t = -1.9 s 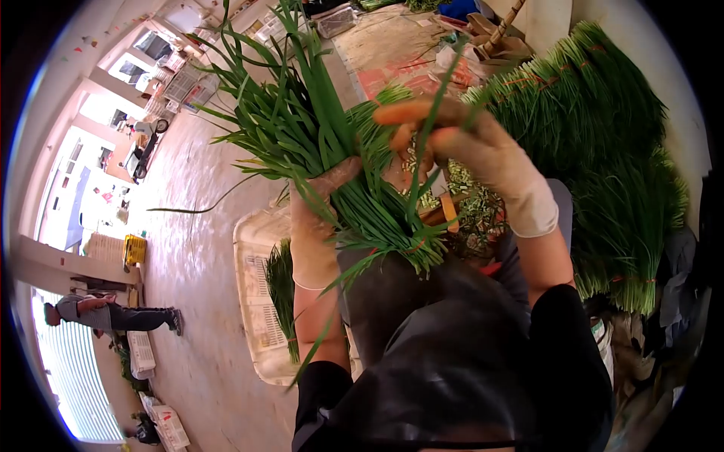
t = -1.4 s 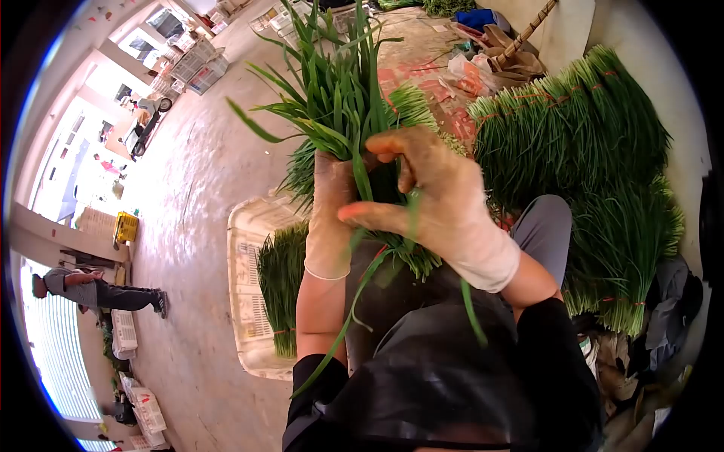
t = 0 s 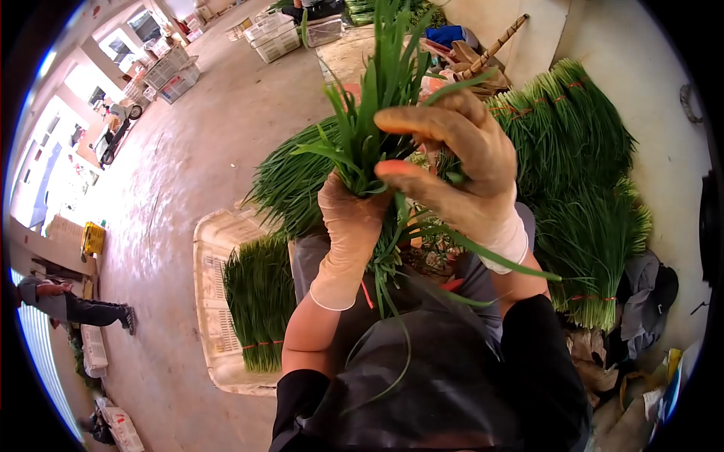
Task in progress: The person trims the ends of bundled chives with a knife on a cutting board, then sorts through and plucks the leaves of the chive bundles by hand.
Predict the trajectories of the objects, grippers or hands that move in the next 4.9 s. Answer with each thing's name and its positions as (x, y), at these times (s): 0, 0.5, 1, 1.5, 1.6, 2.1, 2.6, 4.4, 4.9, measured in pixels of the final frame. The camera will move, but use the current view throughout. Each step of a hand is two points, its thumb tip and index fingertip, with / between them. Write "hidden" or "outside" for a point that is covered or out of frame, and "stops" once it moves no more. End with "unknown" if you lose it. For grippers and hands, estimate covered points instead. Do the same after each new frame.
chive bundle with red tie: (371, 153) (360, 113) (329, 256) (350, 263) (349, 261) (352, 262) (352, 262) (195, 263) (253, 178)
left hand: (370, 173)/(365, 147) (372, 136)/(342, 102) (307, 274)/(309, 233) (334, 278)/(337, 244) (335, 279)/(339, 245) (336, 278)/(341, 245) (339, 279)/(339, 244) (203, 245)/(184, 236) (161, 114)/(177, 121)
right hand: (389, 165)/(393, 122) (463, 115)/(445, 90) (437, 214)/(421, 205) (373, 274)/(393, 255) (368, 264)/(387, 254) (395, 285)/(414, 268) (371, 284)/(391, 271) (320, 300)/(311, 282) (251, 216)/(244, 209)

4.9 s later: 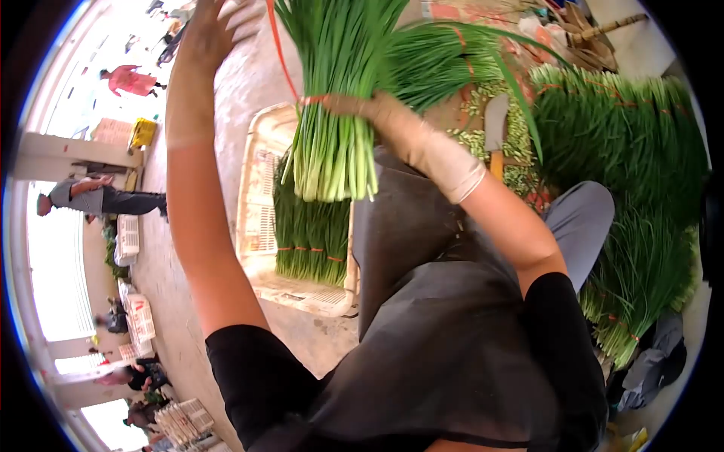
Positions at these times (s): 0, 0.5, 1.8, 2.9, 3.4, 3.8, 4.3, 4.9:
chive bundle with red tie: (337, 62) (308, 132) (276, 221) (317, 165) (313, 179) stops
chive bundle with red tie: (430, 54) (430, 54) (430, 54) (407, 32) (421, 106) (412, 162) (405, 186) (409, 193)
left hand: outside/(245, 0) (298, 119)/(313, 117) (262, 201)/(251, 188) (333, 129)/(323, 122) (407, 118)/(416, 104) (386, 181)/(388, 175) (381, 204)/(383, 204) (385, 206)/(386, 207)
right hand: (326, 106)/(318, 98) (294, 145)/(322, 132) (305, 167)/(296, 141) (428, 12)/outside (448, 117)/(444, 95) (512, 140)/(501, 142) (481, 189)/(479, 173) (458, 202)/(458, 187)

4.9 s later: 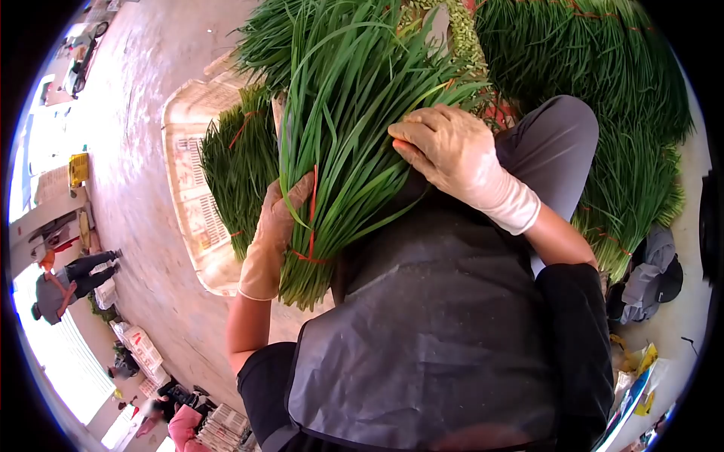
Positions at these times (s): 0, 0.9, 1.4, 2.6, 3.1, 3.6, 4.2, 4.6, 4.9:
chive bundle with red tie: (342, 141) (334, 143) (335, 140) (420, 123) (398, 121) (362, 131) (312, 152) (270, 118) (274, 109)
left hand: (311, 173)/(315, 169) (315, 167)/(324, 164) (324, 164)/(333, 162) unknown
right hand: (401, 146)/(398, 128) (362, 157)/(369, 140) (385, 180)/(384, 173) (355, 182)/(366, 193) (313, 213)/(320, 213) (342, 217)/(346, 214) (447, 112)/(450, 88) (334, 244)/(342, 241) (328, 294)/(352, 284)

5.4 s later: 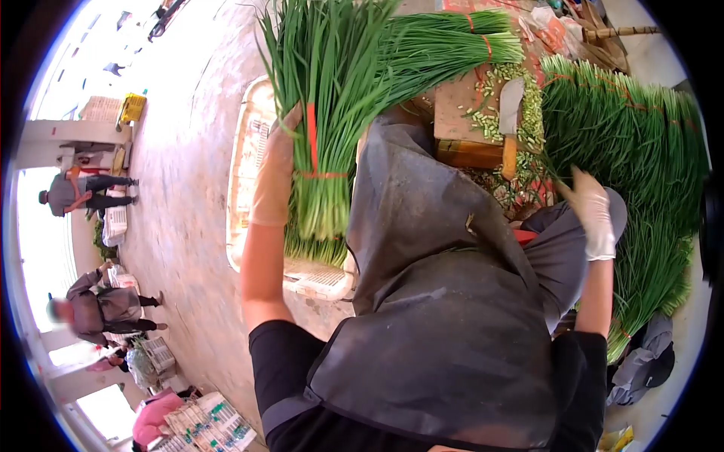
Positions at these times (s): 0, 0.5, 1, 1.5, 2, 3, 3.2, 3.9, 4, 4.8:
chive bundle with red tie: (325, 102) (425, 174) (453, 205) (461, 194) (428, 194) (520, 280) (538, 300) (541, 331) (538, 333) (548, 322)
left hand: (300, 103)/(308, 98) (391, 186)/(388, 180) (435, 205)/(422, 180) (435, 212)/(426, 190) (403, 205)/(402, 192) (497, 281)/(482, 259) (521, 307)/(508, 285) (544, 330)/(533, 300) (540, 332)/(528, 300) (485, 381)/(486, 351)
right hand: (557, 179)/(562, 170) (507, 156)/(501, 151) (421, 165)/(422, 134) (579, 121)/(571, 110) (516, 140)/(521, 111) (563, 279)/(566, 265) (569, 301)/(570, 293) (553, 347)/(555, 340) (550, 353)/(552, 347) (520, 363)/(520, 359)

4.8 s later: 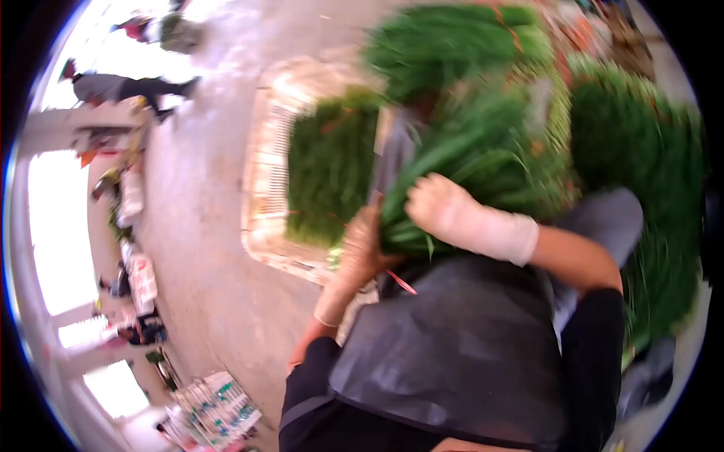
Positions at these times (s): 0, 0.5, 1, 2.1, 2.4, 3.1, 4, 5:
chive bundle with red tie: (447, 175) (458, 183) (449, 180) (457, 178) (461, 184) (468, 200) (464, 186) (461, 191)
left hand: (400, 255)/(378, 193) (407, 256)/(382, 188) (396, 252)/(376, 188) (422, 194)/(420, 183) (424, 203)/(423, 192) (437, 202)/(437, 195) (431, 190)/(435, 181) (437, 180)/(436, 177)
right hand: (422, 215)/(422, 213) (426, 211)/(432, 207) (609, 150)/(606, 150) (578, 121)/(576, 100) (530, 95)/(517, 67) (533, 129)/(534, 95) (541, 161)/(549, 152) (559, 151)/(560, 139)

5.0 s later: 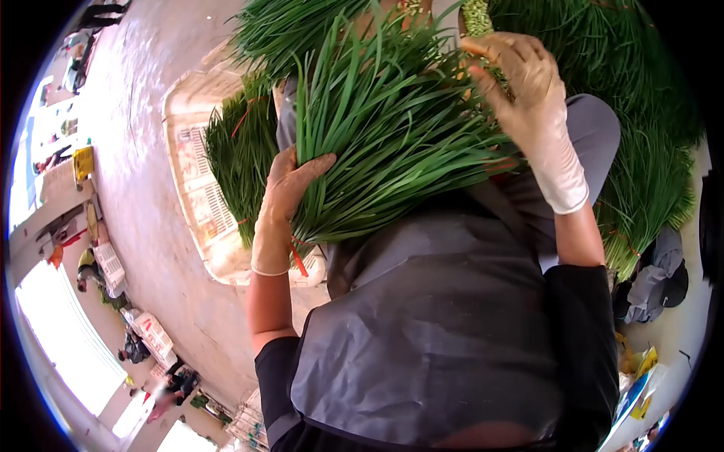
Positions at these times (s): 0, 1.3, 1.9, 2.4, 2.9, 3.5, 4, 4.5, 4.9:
chive bundle with red tie: (368, 153) (359, 153) (294, 135) (340, 144) (340, 157) (346, 158) (380, 167) (384, 162) (389, 165)
left hand: (332, 156)/(334, 147) (333, 151)/(330, 139) (273, 226)/(287, 185) (319, 244)/(321, 201) (306, 141)/(316, 133) (323, 180)/(324, 165) (346, 196)/(347, 181) (349, 187)/(351, 175) (352, 193)/(350, 185)
right hand: (475, 68)/(471, 51) (428, 164)/(414, 110) (502, 30)/(502, 5) (377, 104)/(366, 93) (482, 106)/(478, 96) (491, 151)/(465, 119) (416, 23)/(419, 0) (424, 29)/(428, 8) outside

